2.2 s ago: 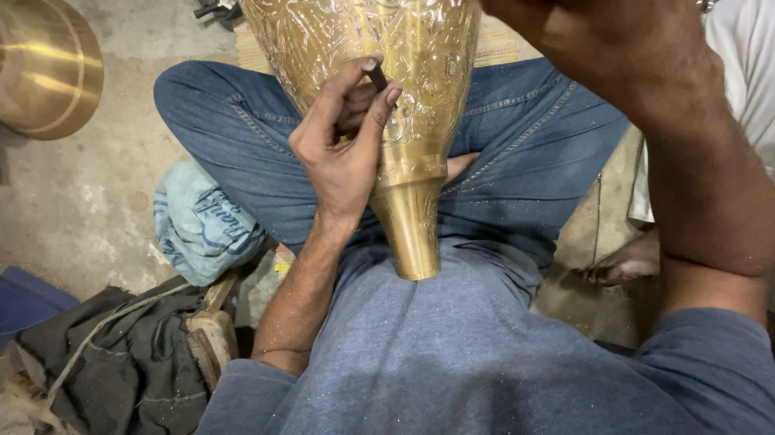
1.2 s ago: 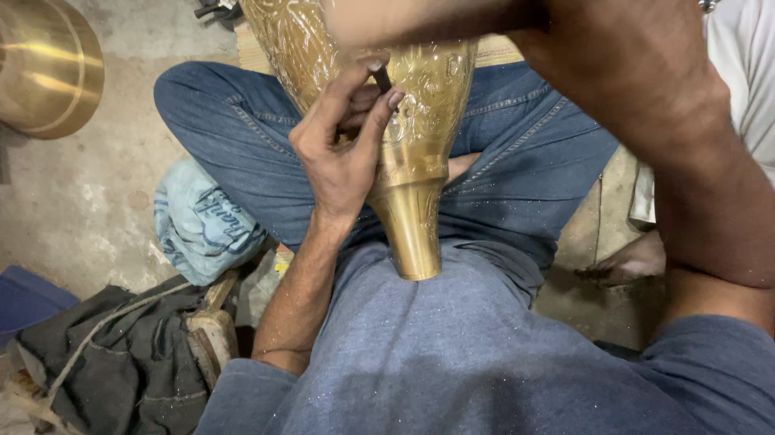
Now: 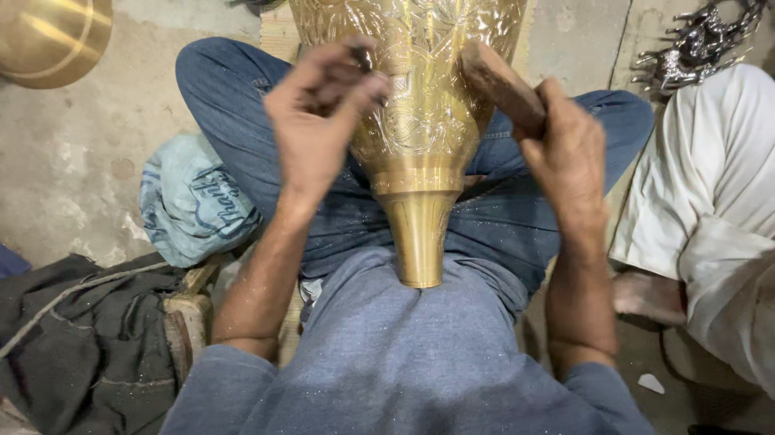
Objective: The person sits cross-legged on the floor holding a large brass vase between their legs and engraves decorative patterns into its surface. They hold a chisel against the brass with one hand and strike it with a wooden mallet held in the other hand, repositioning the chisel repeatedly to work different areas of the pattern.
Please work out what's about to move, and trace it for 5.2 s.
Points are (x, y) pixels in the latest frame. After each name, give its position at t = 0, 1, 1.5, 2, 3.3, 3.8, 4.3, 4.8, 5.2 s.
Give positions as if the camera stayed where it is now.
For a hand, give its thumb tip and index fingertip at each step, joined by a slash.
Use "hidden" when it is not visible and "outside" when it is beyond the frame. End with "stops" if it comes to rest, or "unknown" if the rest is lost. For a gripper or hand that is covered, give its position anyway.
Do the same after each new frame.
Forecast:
large engraved brass vase: (412, 103) (409, 96) (407, 96) (407, 95) (439, 101) stops
small dark metal chisel: (363, 58) hidden hidden outside (479, 79) stops
wooden mallet: (511, 93) (553, 36) (537, 10) (534, 30) (570, 49) (573, 56) (574, 67) (566, 66) (564, 65)
right hand: (524, 115)/(536, 107) outside outside outside (607, 70)/(634, 37) (609, 86)/(628, 55) (603, 88)/(622, 66) (594, 72)/(615, 53) (598, 81)/(614, 66)

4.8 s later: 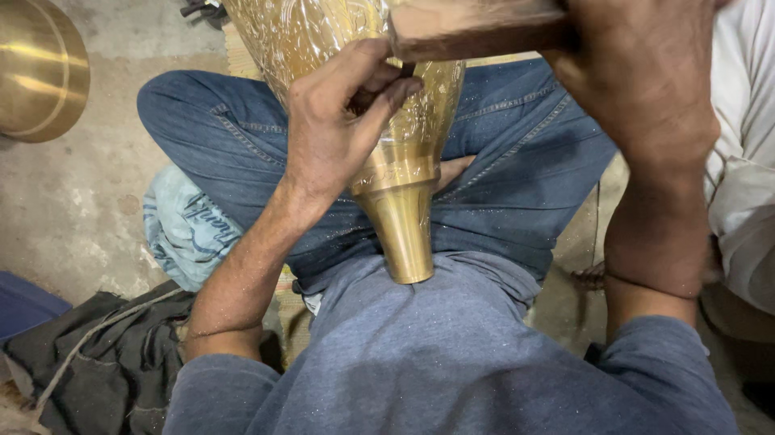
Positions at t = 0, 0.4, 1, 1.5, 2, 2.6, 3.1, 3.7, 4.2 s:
wooden mallet: (515, 27) (514, 24) (552, 25) (503, 32) (503, 28) (561, 20) (563, 21) (560, 17) (555, 11)
right hand: (549, 27)/(567, 1) (558, 35)/(571, 15) (528, 38)/(553, 29) (535, 39)/(560, 27) (538, 37)/(550, 10) (552, 31)/(555, 28) (556, 25)/(569, 39) (545, 37)/(560, 18) (542, 28)/outside

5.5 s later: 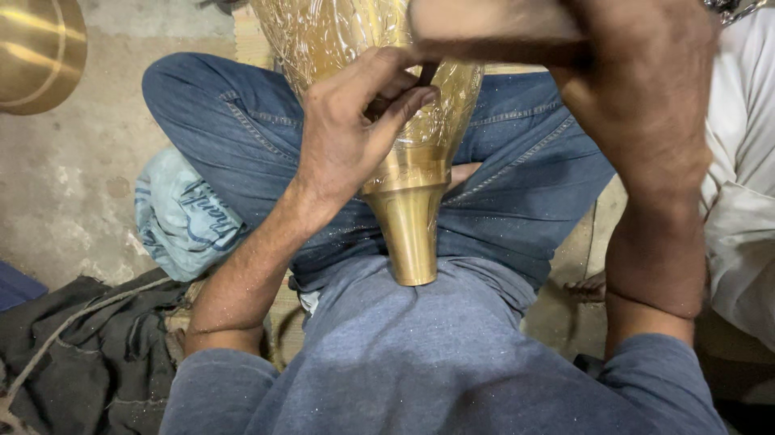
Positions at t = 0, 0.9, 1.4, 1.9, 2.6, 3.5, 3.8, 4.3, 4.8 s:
small dark metal chisel: (427, 74) (423, 81) (422, 81) (419, 82) (419, 77) (419, 76) (416, 83) (414, 84) (411, 90)
wooden mallet: (527, 31) (520, 45) (524, 42) (526, 39) (529, 29) (565, 31) (515, 46) (514, 45) (508, 44)
left hand: (430, 97)/(422, 56) (428, 97)/(414, 69) (426, 96)/(419, 59) (426, 97)/(411, 60) (421, 104)/(414, 58) (420, 105)/(410, 63) (419, 102)/(409, 63) (414, 103)/(407, 63) (417, 105)/(407, 76)
right hand: (549, 52)/(567, 33) (545, 52)/(561, 34) (559, 49)/(569, 27) (567, 43)/(566, 26) (544, 49)/(563, 25) (537, 51)/(566, 39) (548, 58)/(558, 35) (560, 64)/(567, 34) (558, 51)/(551, 24)

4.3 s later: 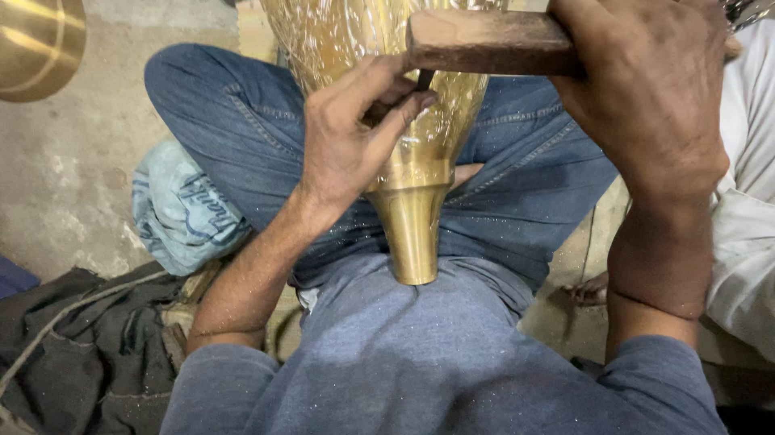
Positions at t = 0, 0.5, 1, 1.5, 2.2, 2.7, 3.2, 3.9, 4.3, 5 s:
wooden mallet: (527, 43) (521, 43) (520, 43) (525, 33) (510, 52) (528, 35) (566, 38) (568, 36) (537, 31) (523, 50)
left hand: (424, 99)/(419, 58) (427, 101)/(419, 71) (426, 104)/(416, 72) (427, 109)/(422, 64) (422, 112)/(410, 80) (420, 110)/(417, 64) (419, 109)/(415, 68) (419, 110)/(418, 69) stops
right hand: (572, 64)/(582, 34) (571, 51)/(566, 23) (567, 56)/(566, 36) (572, 59)/(569, 39) (544, 52)/(552, 30) (546, 71)/(564, 39) (552, 70)/(553, 58) (524, 59)/(548, 26) (526, 61)/(548, 37) (543, 50)/(564, 35)

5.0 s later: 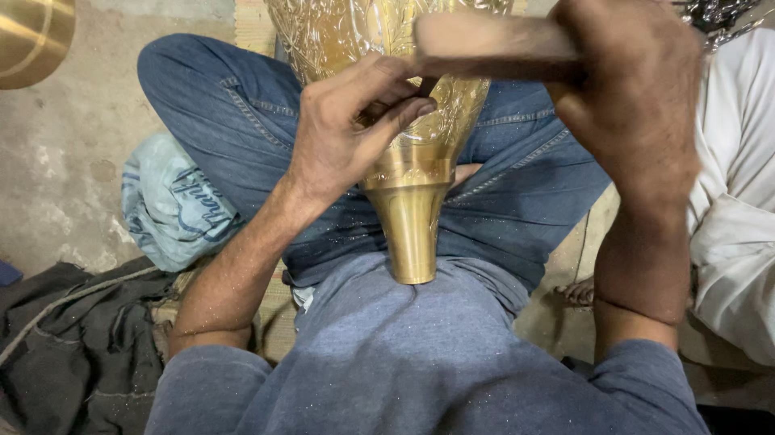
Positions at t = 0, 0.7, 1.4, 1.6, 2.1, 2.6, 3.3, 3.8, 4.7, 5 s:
wooden mallet: (530, 50) (527, 59) (526, 58) (523, 63) (525, 58) (523, 60) (520, 55) (517, 60) (562, 35) (518, 64)
right hand: (550, 50)/(572, 36) (541, 78)/(562, 51) (551, 69)/(565, 43) (539, 66)/(556, 57) (547, 59)/(573, 59) (551, 72)/(566, 49) (549, 53)/(568, 42) (552, 64)/(557, 58) (530, 66)/(570, 46) (557, 77)/(569, 58)

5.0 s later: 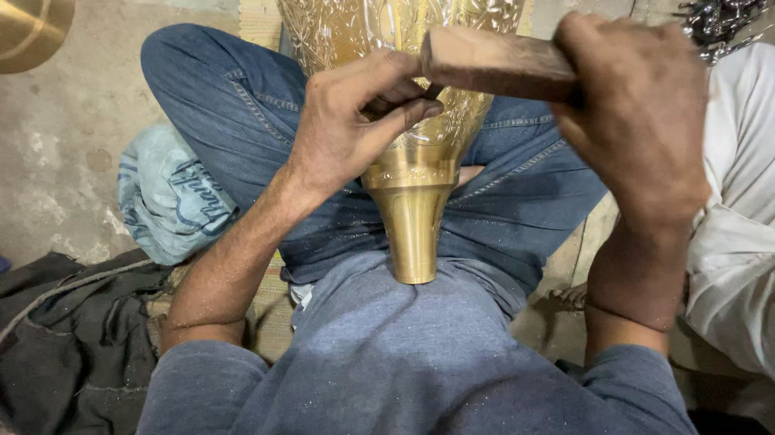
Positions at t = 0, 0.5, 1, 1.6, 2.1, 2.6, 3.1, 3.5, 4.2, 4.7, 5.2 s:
wooden mallet: (530, 69) (525, 67) (607, 40) (527, 84) (549, 83) (586, 95) (591, 83) (564, 94) (519, 75) (638, 59) (610, 68)
right hand: (569, 83)/(583, 64) (557, 77)/(575, 58) (563, 65)/(565, 58) (553, 88)/(564, 69) (552, 83)/(569, 82) (549, 100)/(568, 84) (545, 110)/(581, 98) (553, 107)/(575, 96) (545, 111)/(561, 92) (562, 72)/(608, 44) (564, 84)/(590, 75)

